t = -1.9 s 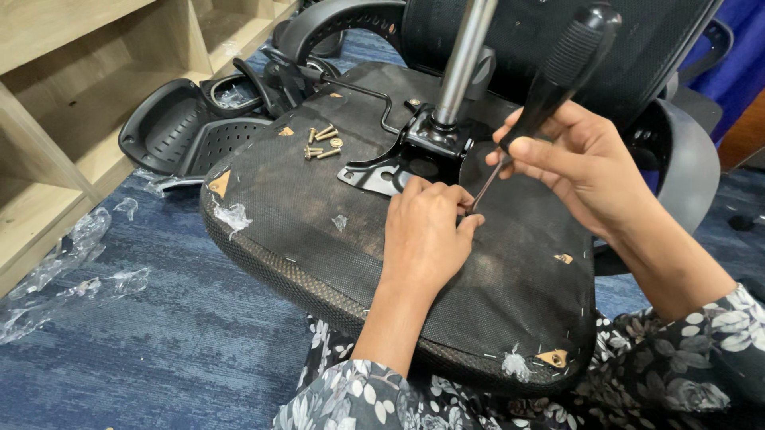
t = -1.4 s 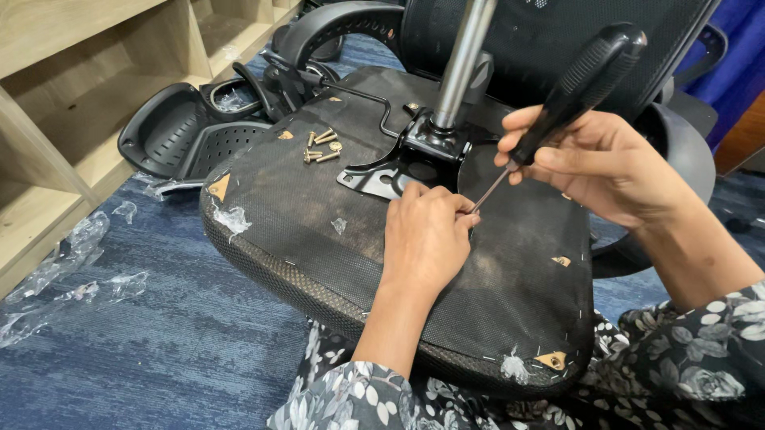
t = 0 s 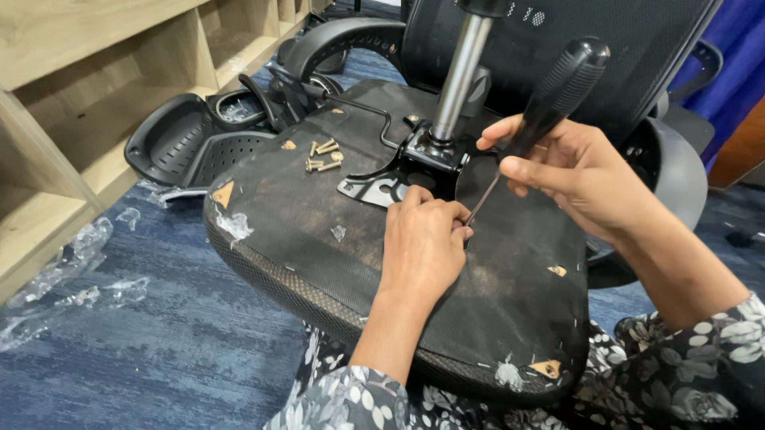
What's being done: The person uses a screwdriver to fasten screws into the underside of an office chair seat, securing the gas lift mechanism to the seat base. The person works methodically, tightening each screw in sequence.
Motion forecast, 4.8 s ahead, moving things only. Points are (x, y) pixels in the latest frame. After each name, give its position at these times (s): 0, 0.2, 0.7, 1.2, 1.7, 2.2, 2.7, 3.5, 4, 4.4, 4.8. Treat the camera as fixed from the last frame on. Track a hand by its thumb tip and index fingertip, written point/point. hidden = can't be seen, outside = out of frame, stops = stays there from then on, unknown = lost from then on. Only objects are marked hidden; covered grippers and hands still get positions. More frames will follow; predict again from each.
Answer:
black-handled screwdriver: (533, 129) (529, 120) (538, 120) (532, 112) (534, 109) (532, 122) (543, 128) (546, 141) (523, 119) (529, 117) (537, 135)
right hand: (509, 168)/(492, 142) (516, 169)/(496, 137) (494, 167)/(505, 143) (509, 168)/(495, 136) (516, 139)/(500, 116) (505, 159)/(512, 157) (516, 160)/(503, 140) (494, 170)/(507, 165) (511, 168)/(486, 151) (517, 160)/(497, 140) (493, 175)/(514, 142)

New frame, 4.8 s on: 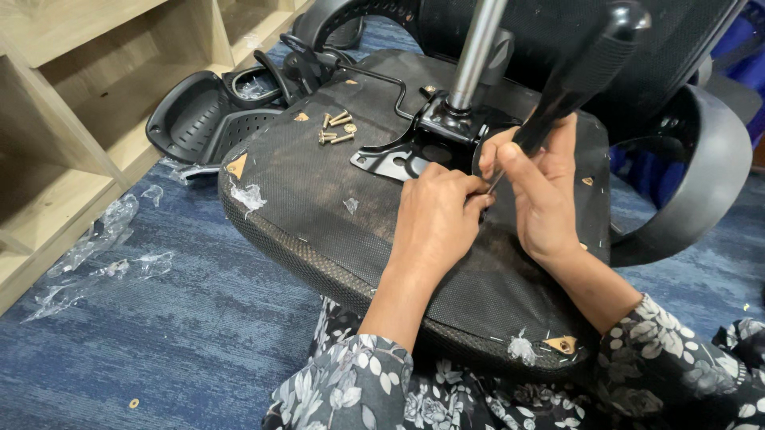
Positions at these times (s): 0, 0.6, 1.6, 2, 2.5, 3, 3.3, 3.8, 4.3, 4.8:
black-handled screwdriver: (553, 104) (537, 89) (551, 94) (544, 98) (542, 91) (524, 82) (523, 88) (510, 85) (546, 91) (541, 100)
left hand: (490, 197)/(483, 193) (478, 196)/(479, 194) (498, 207)/(478, 193) (487, 197)/(480, 190) (488, 199)/(474, 190) (480, 197)/(473, 198) (484, 201)/(472, 191) (468, 196)/(480, 200) (469, 201)/(479, 204) (475, 203)/(481, 206)
right hand: (505, 148)/(529, 112) (542, 125)/(508, 120) (554, 123)/(521, 118) (540, 138)/(522, 126) (542, 130)/(522, 122) (541, 113)/(496, 98) (524, 128)/(503, 111) (534, 108)/(493, 83) (549, 110)/(497, 85) (540, 125)/(523, 104)

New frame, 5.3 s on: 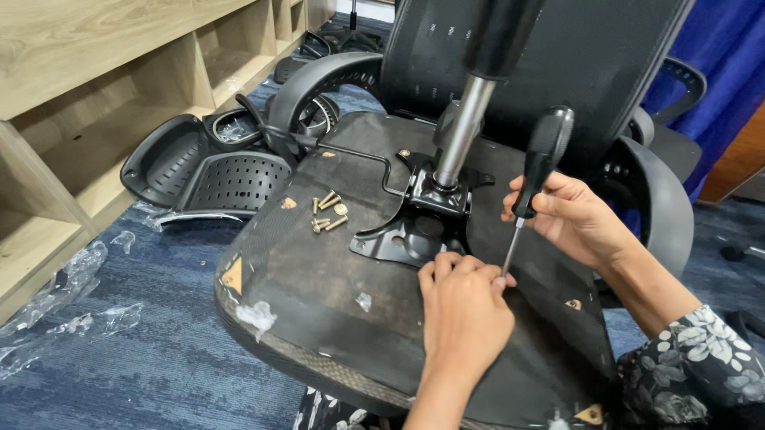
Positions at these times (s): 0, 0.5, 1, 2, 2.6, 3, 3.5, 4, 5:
black-handled screwdriver: (534, 177) (547, 180) (549, 195) (524, 235) (528, 234) (524, 235) (527, 232) (562, 200) (563, 175)
left hand: (499, 279)/(506, 285) (482, 264)/(491, 257) (407, 241)/(391, 220) (381, 252)/(396, 235) (363, 254)/(369, 241) (362, 268)/(380, 251) (361, 264)/(379, 248) (379, 244)/(386, 226) (508, 264)/(520, 247)
right hand: (541, 200)/(518, 186) (551, 196)/(529, 182) (555, 181)/(530, 193) (526, 222)/(509, 237) (531, 221)/(512, 238) (527, 221)/(511, 238) (531, 220)/(514, 236) (573, 191)/(540, 200) (571, 182)/(549, 164)

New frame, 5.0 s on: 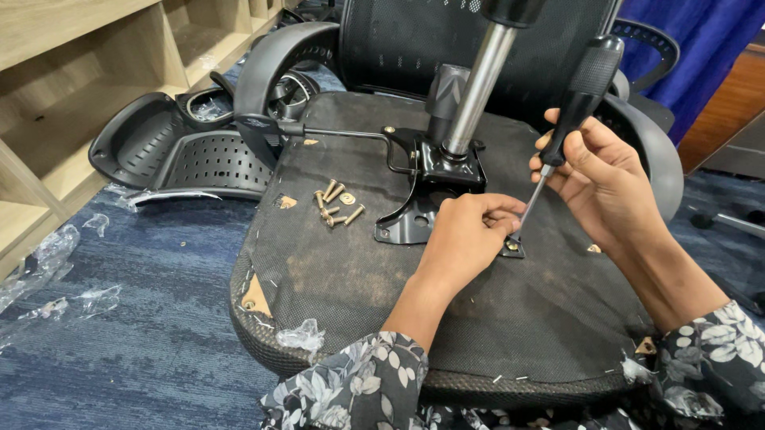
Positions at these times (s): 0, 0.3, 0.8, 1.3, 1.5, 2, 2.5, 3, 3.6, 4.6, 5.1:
black-handled screwdriver: (565, 127) (565, 127) (570, 132) (574, 139) (573, 144) (570, 144) stops
left hand: (510, 221)/(521, 205) (515, 221)/(522, 205) (517, 224)/(522, 206) (524, 229)/(524, 216) (523, 228)/(524, 216) (529, 236)/(523, 222) (523, 230)/(525, 221) (533, 229)/(525, 223) (531, 220)/(527, 211) (535, 228)/(523, 214) (526, 219)/(525, 213)
right hand: (574, 133)/(550, 117) (573, 135)/(551, 118) (573, 142)/(557, 124) (577, 154)/(562, 141) (578, 161)/(553, 146) (569, 165)/(557, 162) (575, 152)/(543, 134) (552, 166)/(549, 148) (560, 167)/(555, 142) (568, 165)/(549, 142) (557, 165)/(552, 136)

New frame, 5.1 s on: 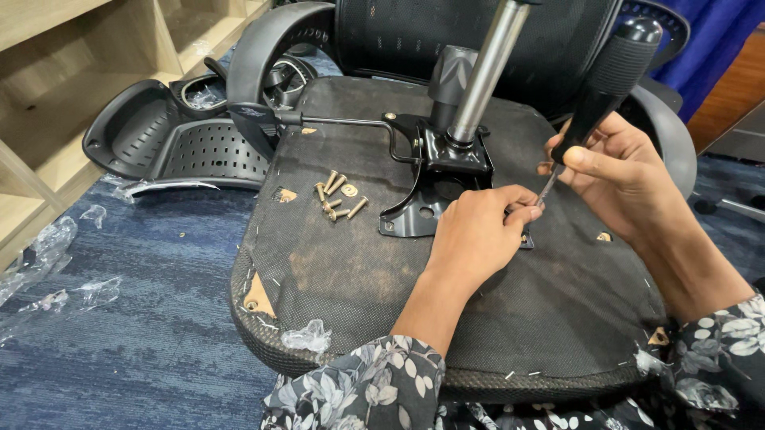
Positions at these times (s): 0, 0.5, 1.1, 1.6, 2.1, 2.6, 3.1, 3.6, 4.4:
black-handled screwdriver: (581, 124) (588, 123) (572, 116) (586, 122) (585, 121) (577, 119) (584, 134) (598, 113) (591, 119)
left hand: (537, 208)/(535, 202) (532, 210)/(540, 201) (529, 207)/(538, 207) (529, 210)/(541, 208) (531, 210)/(542, 211) (528, 211)/(538, 213) (555, 226)/(535, 232) (543, 238)/(532, 223) (536, 236)/(536, 217)
right hand: (571, 151)/(566, 120) (579, 145)/(578, 121) (579, 150)/(542, 119) (570, 159)/(584, 142) (587, 146)/(561, 122) (577, 144)/(557, 124) (571, 156)/(590, 150) (601, 127)/(587, 90) (590, 141)/(580, 98)

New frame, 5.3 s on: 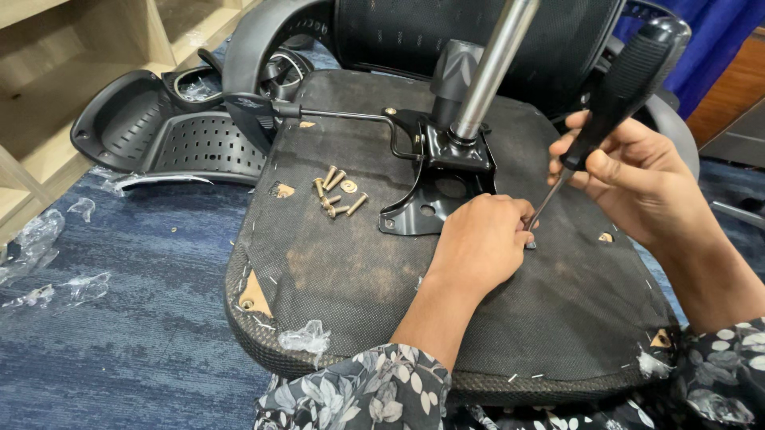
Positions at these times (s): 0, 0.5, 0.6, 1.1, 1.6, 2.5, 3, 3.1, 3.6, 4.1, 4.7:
black-handled screwdriver: (594, 129) (591, 130) (587, 126) (580, 124) (536, 119) (476, 176) (479, 178) (481, 178) (481, 175) stops
left hand: (531, 236)/(528, 223) (526, 233)/(530, 226) (526, 233)/(529, 225) (530, 235)/(526, 227) (481, 190)/(462, 148) (409, 199)/(403, 156) (423, 210)/(410, 161) (427, 209)/(413, 161) (404, 189)/(398, 174) (349, 206)/(346, 162) (343, 194)/(348, 159)
right hand: (592, 151)/(570, 120) (593, 152)/(574, 129) (586, 150)/(567, 128) (577, 146)/(561, 123) (523, 139)/(518, 115) (476, 189)/(481, 153) (485, 193)/(484, 155) (490, 194)/(487, 154) (492, 190)/(487, 150) (490, 191)/(487, 151) (486, 185)/(484, 151)

